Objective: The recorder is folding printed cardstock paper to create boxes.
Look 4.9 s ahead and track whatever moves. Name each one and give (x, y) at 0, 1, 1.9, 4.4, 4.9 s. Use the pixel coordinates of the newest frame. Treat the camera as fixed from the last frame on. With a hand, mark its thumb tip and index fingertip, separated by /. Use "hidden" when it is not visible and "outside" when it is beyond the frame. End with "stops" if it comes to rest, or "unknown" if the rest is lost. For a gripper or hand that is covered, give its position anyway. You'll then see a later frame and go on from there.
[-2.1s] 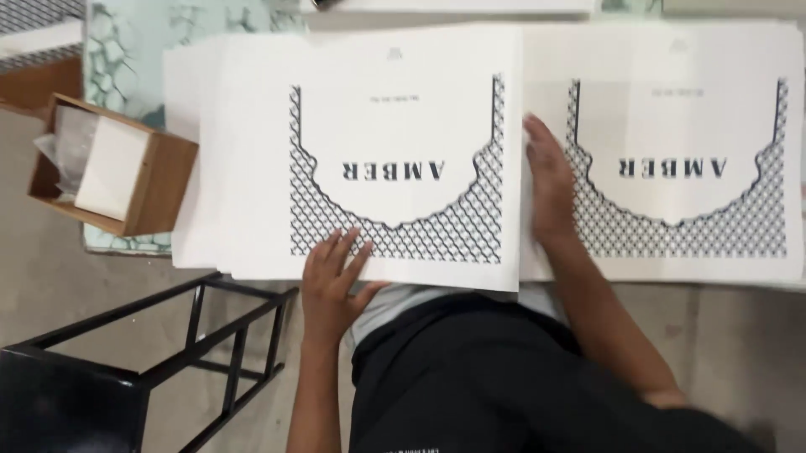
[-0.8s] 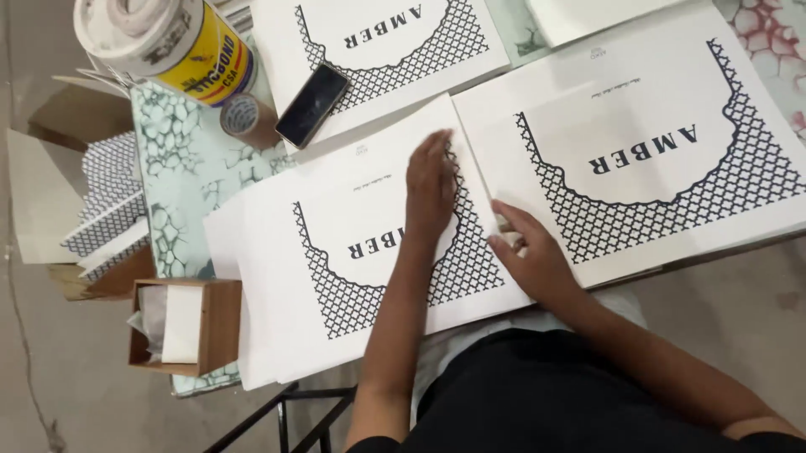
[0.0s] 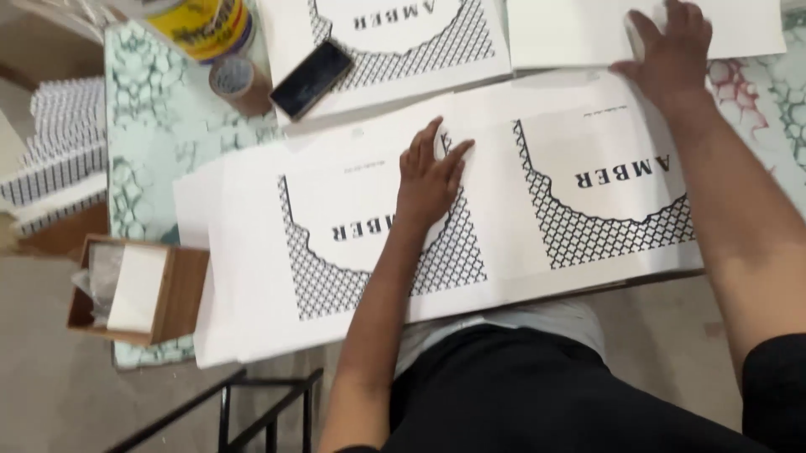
white AMBER printed cardstock sheet: (636, 28) (737, 110) (628, 164) (594, 204) (600, 197)
left hand: (462, 162)/(469, 138) (419, 176)/(419, 164) (452, 139)/(446, 111) unknown
right hand: (618, 62)/(640, 21) outside (636, 250)/(647, 232) (495, 304)/(497, 278) (496, 302)/(493, 277)

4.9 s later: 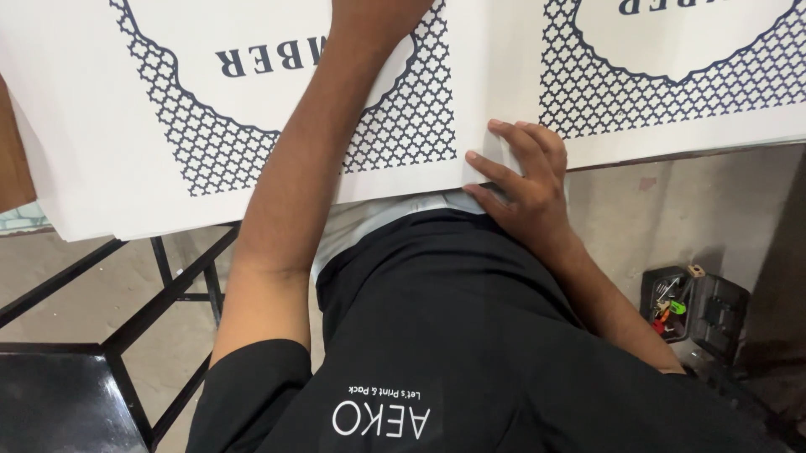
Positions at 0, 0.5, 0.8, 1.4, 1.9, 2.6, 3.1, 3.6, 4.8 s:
white AMBER printed cardstock sheet: (655, 44) (672, 14) outside outside outside stops
right hand: (467, 188)/(470, 157) (476, 183)/(477, 153) (476, 187)/(477, 154) (474, 191)/(475, 157) (498, 227)/(434, 97) outside (471, 195)/(497, 98) (452, 113)/(467, 43) (444, 130)/(457, 92)

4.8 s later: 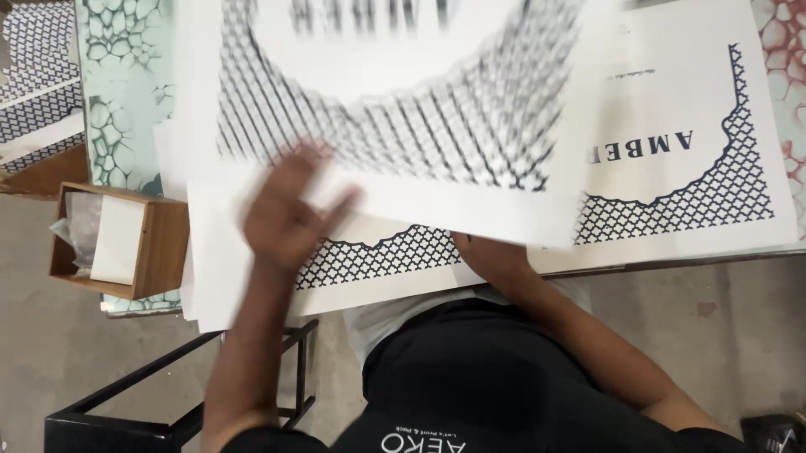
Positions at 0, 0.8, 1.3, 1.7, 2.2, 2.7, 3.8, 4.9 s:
white AMBER printed cardstock sheet: (390, 57) (347, 180) (348, 172) stops
left hand: (318, 194)/(333, 175) (380, 288)/(377, 271) (394, 217)/(386, 219) (462, 99)/(458, 87) (448, 101)/(453, 92) (448, 103)/(452, 94) (446, 103)/(449, 94) (448, 94)/(450, 86)
right hand: (453, 232)/(463, 205) (482, 197)/(490, 158) (473, 196)/(487, 155) (483, 205)/(500, 143) (447, 212)/(463, 154) (451, 191)/(453, 154) (446, 185)/(448, 148) (443, 172)/(444, 147)

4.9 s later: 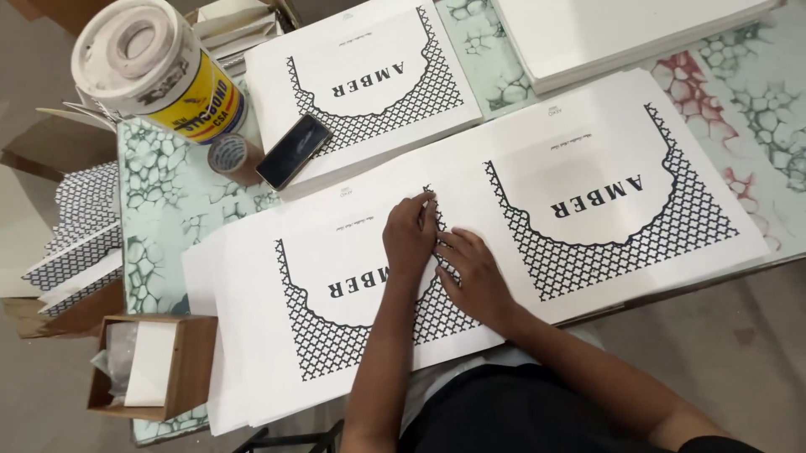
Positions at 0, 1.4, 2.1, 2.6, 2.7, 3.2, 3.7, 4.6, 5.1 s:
white AMBER printed cardstock sheet: (355, 279) (357, 285) (351, 286) (343, 281) (341, 279) (335, 275) (340, 277) (336, 282) (336, 282)
left hand: (432, 204)/(432, 198) (425, 213)/(424, 192) (412, 208)/(393, 183) (394, 208)/(382, 182) (394, 205)/(381, 180) (392, 201)/(381, 182) (397, 193)/(397, 198) (431, 196)/(419, 169) (450, 172)/(413, 141)
right hand: (441, 270)/(437, 248) (448, 272)/(457, 225) (410, 320)/(391, 296) (433, 203)/(447, 150) (418, 168)/(438, 121) (445, 236)/(462, 177) (480, 341)/(481, 263) (445, 288)/(446, 242) (426, 308)/(442, 255)

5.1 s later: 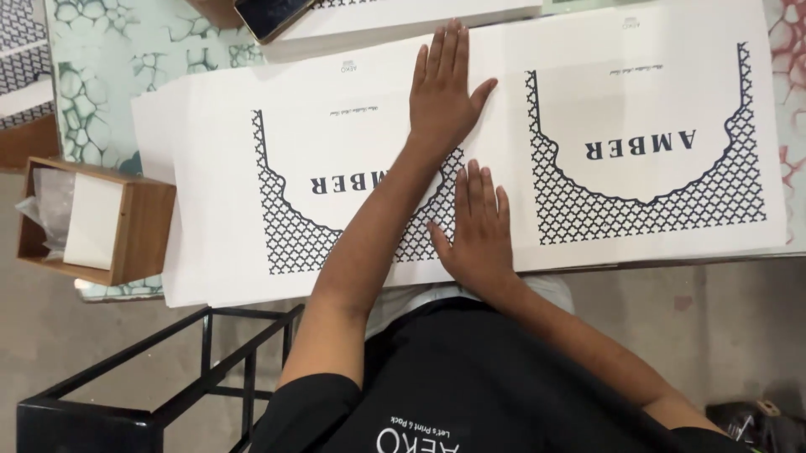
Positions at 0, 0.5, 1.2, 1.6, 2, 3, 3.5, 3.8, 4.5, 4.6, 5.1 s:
left hand: (493, 80)/(461, 28) (502, 110)/(460, 51) (469, 104)/(466, 78) (463, 97)/(460, 83) (463, 97)/(439, 56) (368, 69)/(311, 42) (303, 90)/(359, 110) (410, 79)/(403, 53) (306, 74)/(334, 51) stops

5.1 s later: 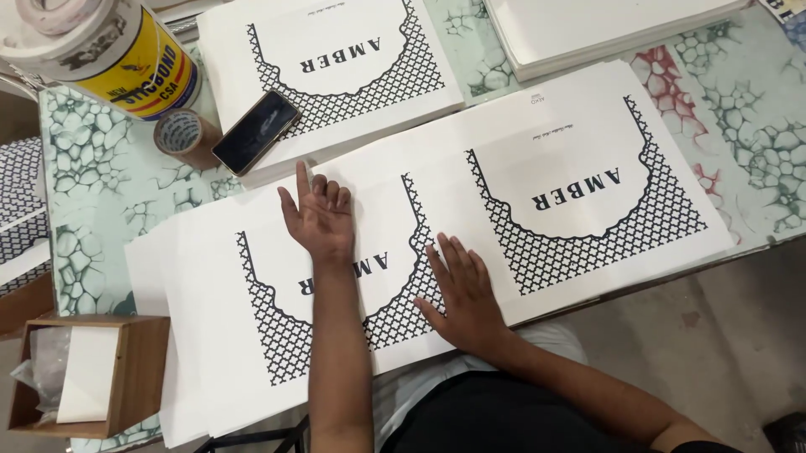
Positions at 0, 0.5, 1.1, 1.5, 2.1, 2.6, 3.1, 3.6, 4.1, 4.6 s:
left hand: (278, 189)/(302, 158) (433, 210)/(437, 182) (449, 212)/(444, 180) (423, 207)/(416, 199) (411, 190)/(383, 161) (404, 196)/(354, 149) (404, 194)/(356, 151) (390, 180)/(364, 153) (392, 183)/(351, 148) (393, 176)/(354, 143)
right hand: (416, 301)/(432, 247) (416, 301)/(431, 247) (433, 293)/(441, 254) (446, 283)/(449, 253) (443, 286)/(449, 251) (443, 286)/(451, 247) (436, 288)/(454, 238) (440, 287)/(450, 242) (440, 286)/(454, 239) (438, 287)/(448, 243)

